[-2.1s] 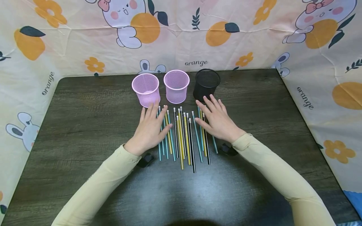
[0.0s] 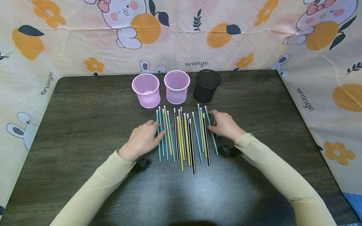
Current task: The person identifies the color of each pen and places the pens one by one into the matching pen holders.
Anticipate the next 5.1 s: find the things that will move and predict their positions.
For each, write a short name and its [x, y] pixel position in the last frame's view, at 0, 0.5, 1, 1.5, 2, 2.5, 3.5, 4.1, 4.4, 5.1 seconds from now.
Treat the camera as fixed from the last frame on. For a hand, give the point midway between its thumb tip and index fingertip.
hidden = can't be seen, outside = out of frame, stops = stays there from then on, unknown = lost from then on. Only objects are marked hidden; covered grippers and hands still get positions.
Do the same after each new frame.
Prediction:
teal pencil: [212, 130] [213, 130] [213, 129] [212, 125] [211, 119] [215, 106] [228, 84] [236, 74] [243, 71] [239, 71]
right hand: [209, 120] [209, 120] [209, 120] [210, 120] [210, 114] [214, 102] [227, 82] [236, 73] [242, 69] [238, 69]

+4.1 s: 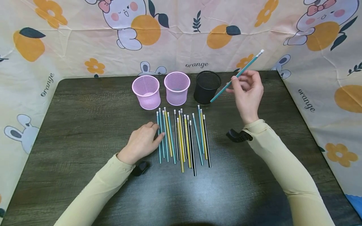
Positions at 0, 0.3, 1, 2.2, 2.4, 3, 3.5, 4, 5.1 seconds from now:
teal pencil: [236, 76] [243, 72] [239, 72] [220, 84] stops
right hand: [237, 75] [242, 71] [238, 70] [224, 80] [224, 81] [218, 95] [211, 105] [206, 112] [196, 124]

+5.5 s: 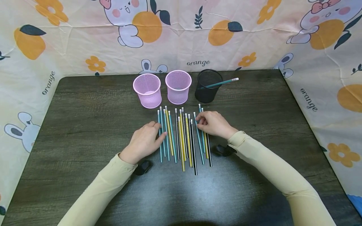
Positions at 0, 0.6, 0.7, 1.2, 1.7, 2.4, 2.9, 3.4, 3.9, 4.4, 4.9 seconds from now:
yellow pencil: [191, 140] [191, 140] [191, 140] [191, 140] [191, 140] [189, 139] [190, 132] [191, 123] [191, 116] [193, 104] [202, 84]
right hand: [197, 123] [197, 124] [196, 125] [193, 126] [189, 127] [188, 128] [190, 122] [192, 114] [192, 108] [195, 99] [205, 81]

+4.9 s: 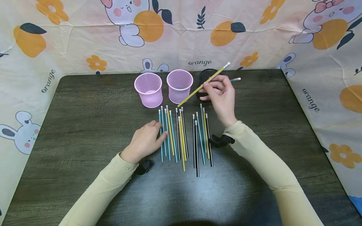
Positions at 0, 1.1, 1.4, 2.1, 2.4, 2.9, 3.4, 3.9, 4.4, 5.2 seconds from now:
yellow pencil: [204, 85] [207, 76] [200, 80] [194, 83] [194, 83] [191, 84] stops
left hand: [163, 132] [162, 132] [162, 132] [162, 132] [163, 132] [163, 132] [164, 128] [170, 125] [176, 123] [175, 121]
right hand: [207, 81] [208, 75] [202, 79] [198, 84] [198, 83] [194, 86] [195, 96] [197, 108] [197, 112] [197, 114]

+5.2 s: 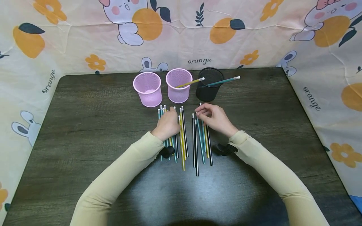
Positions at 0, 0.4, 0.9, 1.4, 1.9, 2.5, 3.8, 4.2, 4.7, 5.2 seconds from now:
black pencil: [176, 133] [176, 132] [175, 127] [171, 114] [155, 97] [132, 78] [125, 78] [129, 82] [136, 85] [134, 88]
left hand: [175, 120] [174, 117] [175, 116] [170, 102] [150, 90] [126, 72] [122, 74] [127, 79] [126, 82] [131, 88]

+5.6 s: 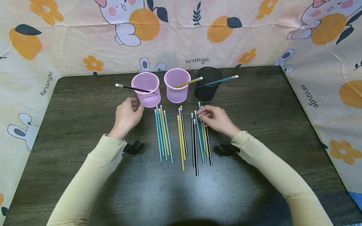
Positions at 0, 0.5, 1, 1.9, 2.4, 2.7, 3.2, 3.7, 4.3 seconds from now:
black pencil: [184, 131] [184, 131] [184, 131] [184, 131] [185, 131] [185, 131] [183, 131] [182, 126] [175, 118]
left hand: [137, 102] [146, 113] [158, 121] [181, 125] [183, 123] [183, 122] [185, 123] [182, 116] [171, 105]

